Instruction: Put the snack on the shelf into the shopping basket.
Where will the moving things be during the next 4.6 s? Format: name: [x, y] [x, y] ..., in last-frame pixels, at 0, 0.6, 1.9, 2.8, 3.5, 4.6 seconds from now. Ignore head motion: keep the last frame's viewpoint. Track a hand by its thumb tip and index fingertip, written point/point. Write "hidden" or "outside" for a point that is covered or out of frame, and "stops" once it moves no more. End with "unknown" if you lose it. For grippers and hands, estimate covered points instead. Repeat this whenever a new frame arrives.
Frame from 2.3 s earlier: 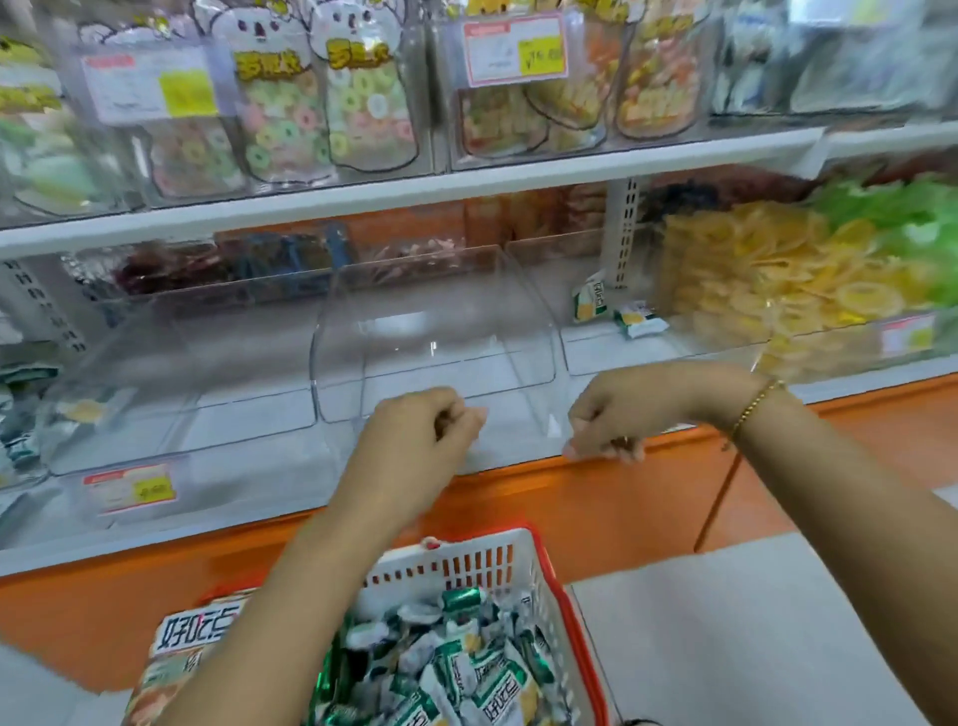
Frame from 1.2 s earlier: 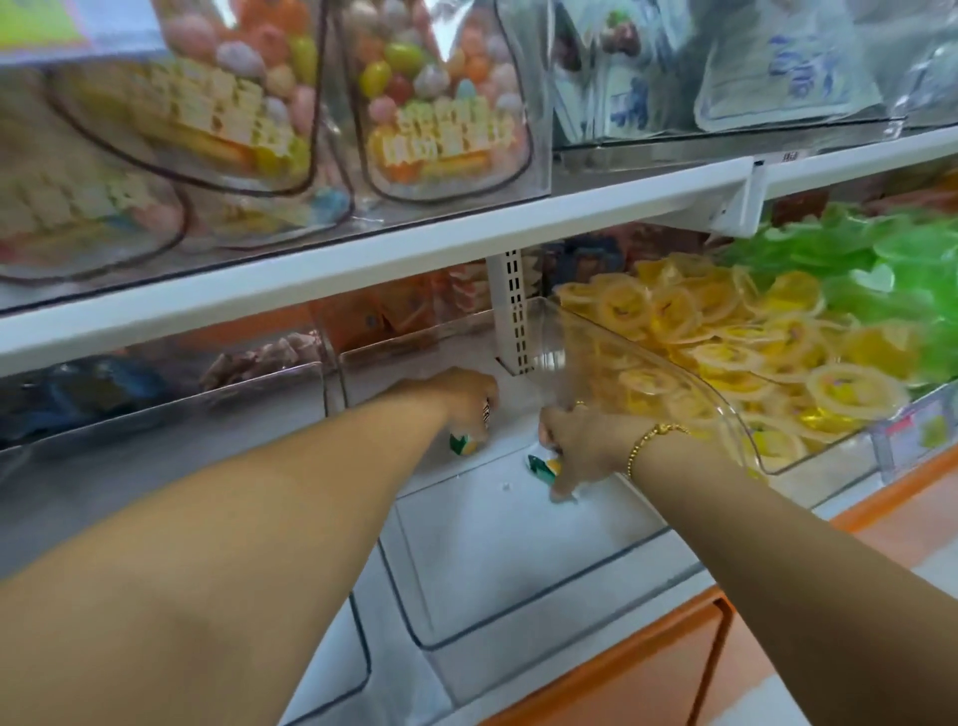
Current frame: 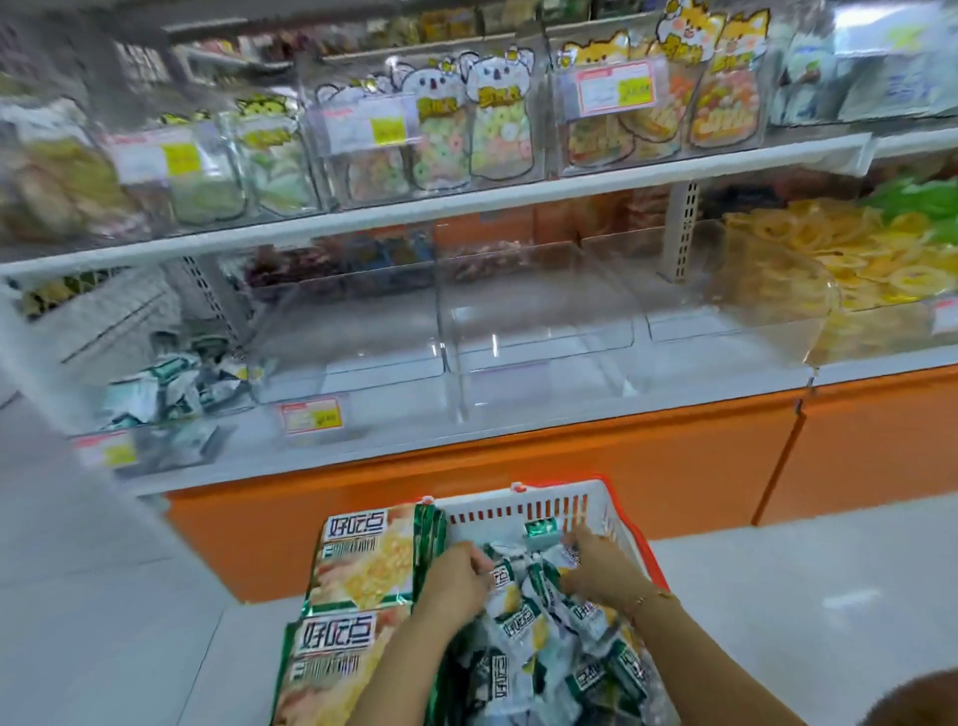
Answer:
bunch of small green-white snack packets: hidden hidden [167, 359] [202, 319] [297, 309] [497, 428]
small green-white snack packet: hidden hidden [147, 405] [163, 386] [254, 401] [343, 371]
left hand: [488, 574]/[493, 573] [190, 347]/[183, 361] [143, 426]/[149, 386] [158, 420]/[148, 384] [246, 415]/[248, 395] [341, 403]/[344, 349]
right hand: [567, 582]/[567, 547] [276, 355]/[286, 363] [183, 383]/[162, 344] [184, 339]/[221, 302] [281, 317]/[295, 307] [484, 427]/[514, 452]

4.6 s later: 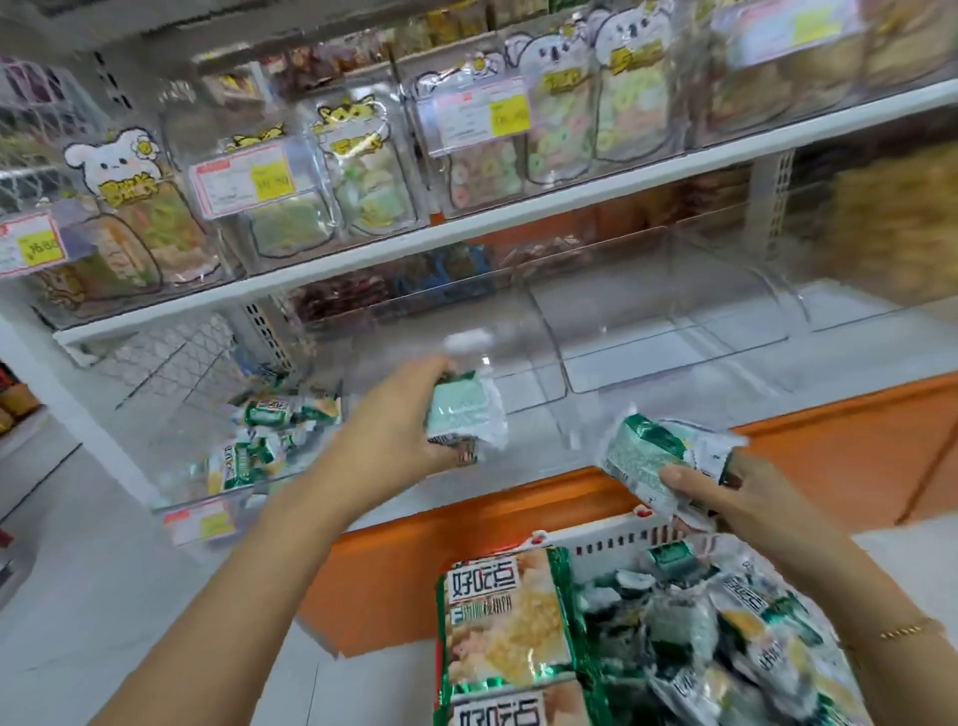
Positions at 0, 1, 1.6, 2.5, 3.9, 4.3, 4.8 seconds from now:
bunch of small green-white snack packets: hidden hidden [225, 464] [217, 447] [243, 438] [242, 451] [264, 467]
small green-white snack packet: hidden hidden hidden [264, 482] [294, 455] [302, 473] [311, 415]
left hand: [468, 449]/[464, 385] [316, 378]/[303, 407] [212, 471]/[218, 457] [249, 448]/[234, 450] [253, 462]/[242, 436] [257, 471]/[250, 456] [281, 494]/[262, 493]
right hand: [654, 461]/[696, 489] [483, 391]/[515, 411] [242, 488]/[286, 453] [233, 492]/[276, 475] [287, 454]/[297, 439] [288, 472]/[300, 457] [288, 417]/[305, 393]

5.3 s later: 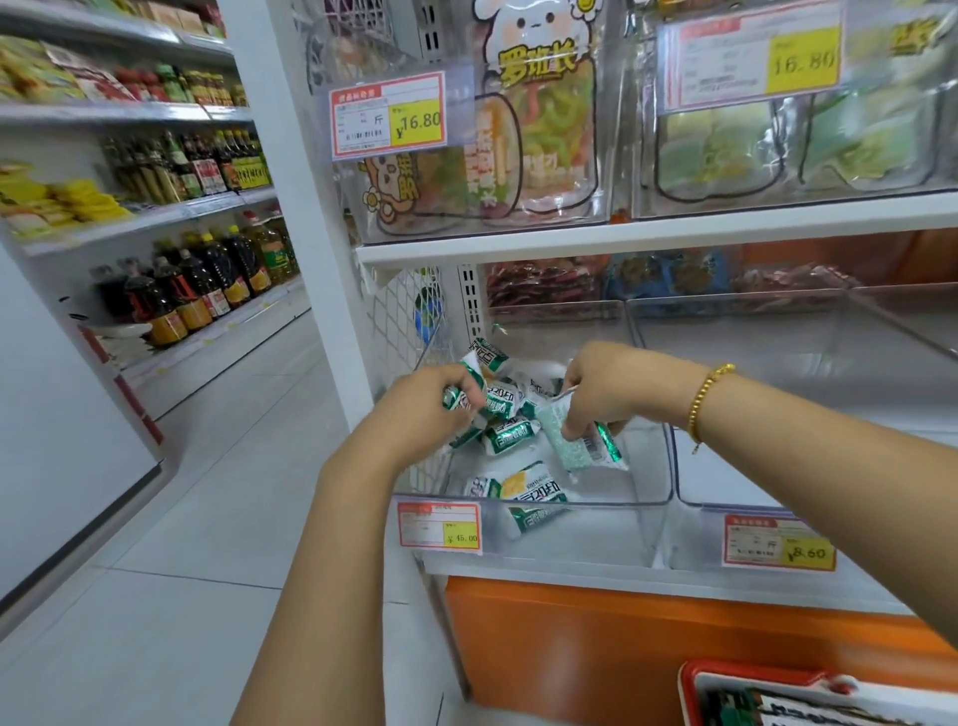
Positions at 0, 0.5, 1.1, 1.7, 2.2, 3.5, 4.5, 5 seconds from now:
bunch of small green-white snack packets: [524, 491] [533, 461] [545, 450] [350, 459] [442, 503] hidden hidden hidden
small green-white snack packet: [584, 437] [604, 399] [597, 381] [452, 470] [515, 413] hidden hidden hidden
small green-white snack packet: hidden hidden hidden hidden hidden [706, 429] [504, 398] [518, 411]
bunch of small green-white snack packets: hidden hidden hidden hidden hidden [780, 433] [561, 400] [572, 397]
left hand: [471, 406]/[481, 405] [531, 485]/[524, 467] [547, 474]/[508, 456] [375, 480]/[335, 483] [462, 537]/[408, 536] outside [508, 426]/[481, 365] [513, 433]/[488, 385]
right hand: [560, 432]/[571, 411] [581, 401]/[594, 375] [581, 380]/[586, 356] [432, 490]/[453, 483] [508, 439]/[525, 389] outside [517, 418]/[541, 393] [545, 419]/[550, 389]

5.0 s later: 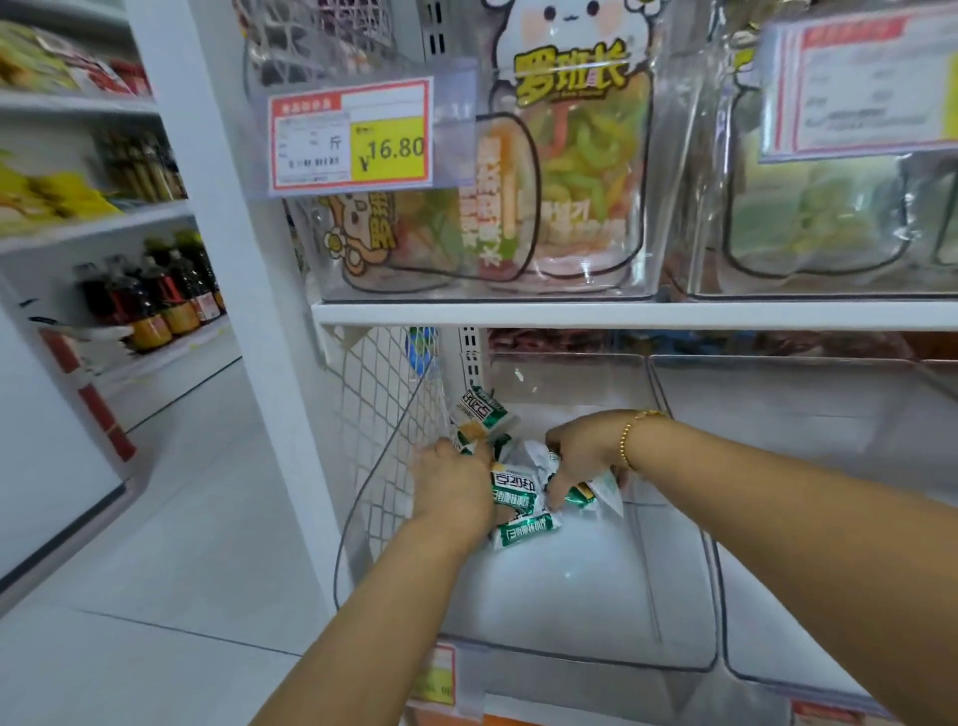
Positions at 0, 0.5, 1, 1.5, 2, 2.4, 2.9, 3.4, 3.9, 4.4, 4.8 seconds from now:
small green-white snack packet: [513, 486] [502, 498] outside outside hidden hidden hidden hidden hidden hidden hidden
bunch of small green-white snack packets: [581, 486] [626, 476] hidden outside hidden hidden hidden hidden hidden hidden hidden
small green-white snack packet: hidden [544, 524] [544, 524] [544, 524] [544, 524] [544, 524] [536, 507] [517, 551] [493, 532] [448, 520] [734, 618]
bunch of small green-white snack packets: hidden hidden [483, 433] [483, 433] [483, 433] [483, 433] [483, 433] [477, 459] [492, 472] [505, 472] [736, 567]
left hand: [506, 508]/[480, 446] [467, 515]/[477, 464] outside outside outside [503, 522]/[496, 511] [549, 546]/[514, 473] [498, 588]/[489, 524] [487, 568]/[471, 505] [452, 554]/[425, 470] [700, 638]/[628, 471]
right hand: [545, 502]/[553, 458] [549, 523]/[549, 434] unknown

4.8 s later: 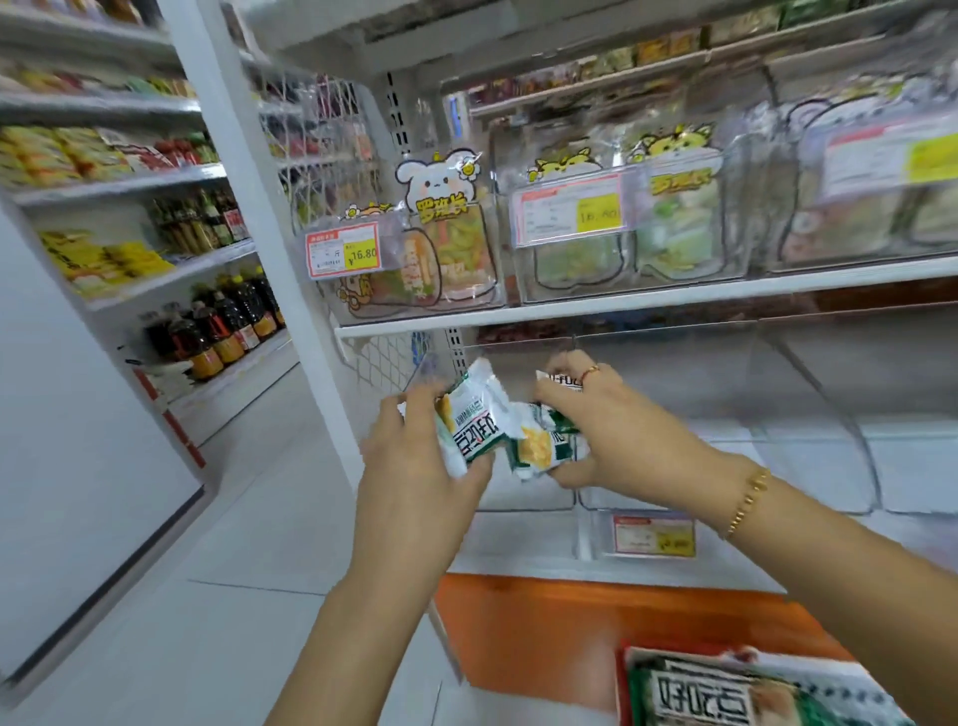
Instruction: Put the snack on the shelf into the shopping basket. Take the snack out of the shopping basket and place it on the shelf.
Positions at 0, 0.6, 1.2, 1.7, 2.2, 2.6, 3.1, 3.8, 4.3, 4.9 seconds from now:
small green-white snack packet: [474, 419] outside hidden hidden hidden hidden hidden hidden hidden hidden
bunch of small green-white snack packets: [545, 434] outside hidden hidden hidden hidden hidden hidden hidden hidden
small green-white snack packet: hidden hidden hidden [540, 427] [538, 431] [559, 448] outside hidden hidden hidden
pair of large green walnut biscuit packs: [711, 696] [711, 696] [711, 696] [711, 696] [711, 696] [711, 696] [711, 696] [711, 696] [742, 725] outside
left hand: [494, 446]/[458, 383] outside [868, 525]/[811, 561] [513, 424]/[516, 429] [541, 457]/[521, 446] [601, 487]/[557, 465] outside outside [662, 692]/[612, 699] outside
right hand: [547, 476]/[524, 398] outside outside [579, 476]/[576, 465] [581, 479]/[616, 502] [665, 481]/[695, 520] outside outside outside/[821, 721] outside

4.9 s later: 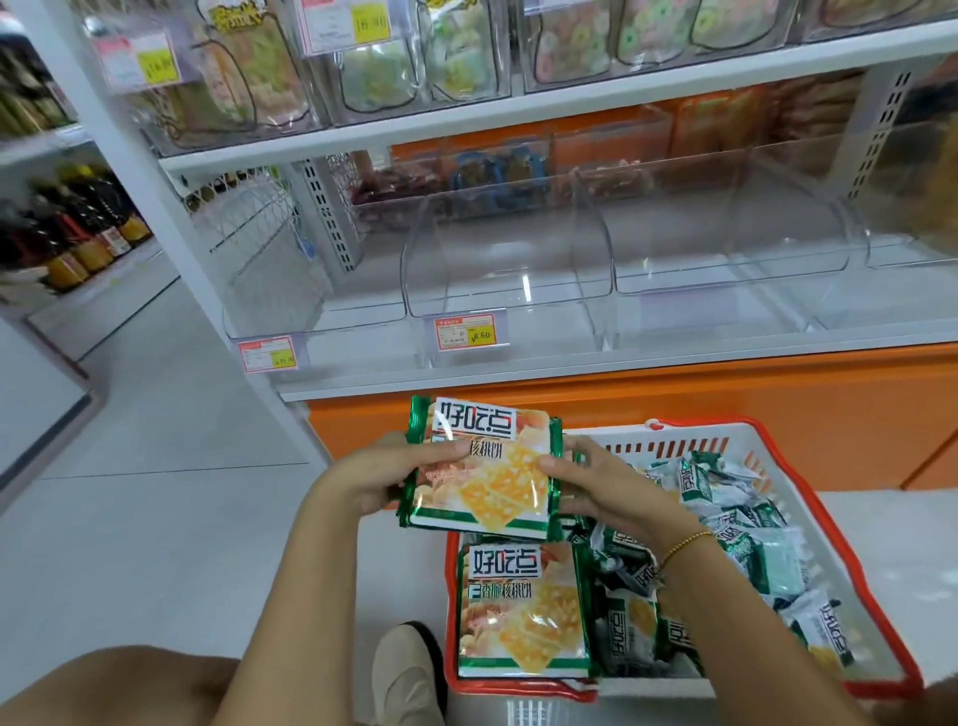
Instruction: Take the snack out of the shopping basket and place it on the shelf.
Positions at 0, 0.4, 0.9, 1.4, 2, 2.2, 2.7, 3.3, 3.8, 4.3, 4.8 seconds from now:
pair of large green walnut biscuit packs: [484, 467] [411, 354] [452, 231] [530, 246] [532, 252] [531, 243] stops
pair of large green walnut biscuit packs: hidden [527, 480] [527, 480] [527, 480] [527, 480] [527, 480] [525, 483] [538, 488] [538, 469] [529, 326] [520, 239]
left hand: [471, 457]/[468, 458] [404, 343]/[356, 283] [445, 264]/[392, 171] [467, 306]/[473, 281] [473, 310]/[473, 294] [468, 304]/[470, 307] [505, 471]/[494, 483] [538, 447]/[512, 462] [530, 456]/[519, 418] [513, 316]/[496, 322] [509, 246]/[467, 200]
right hand: [534, 468]/[542, 455] [459, 385]/[429, 249] [460, 257]/[456, 160] [533, 255]/[520, 195] [541, 240]/[514, 200] [510, 222]/[511, 217] [543, 458]/[578, 447] [560, 492]/[573, 460] [580, 467]/[580, 427] [573, 304]/[586, 288] [554, 241]/[576, 184]

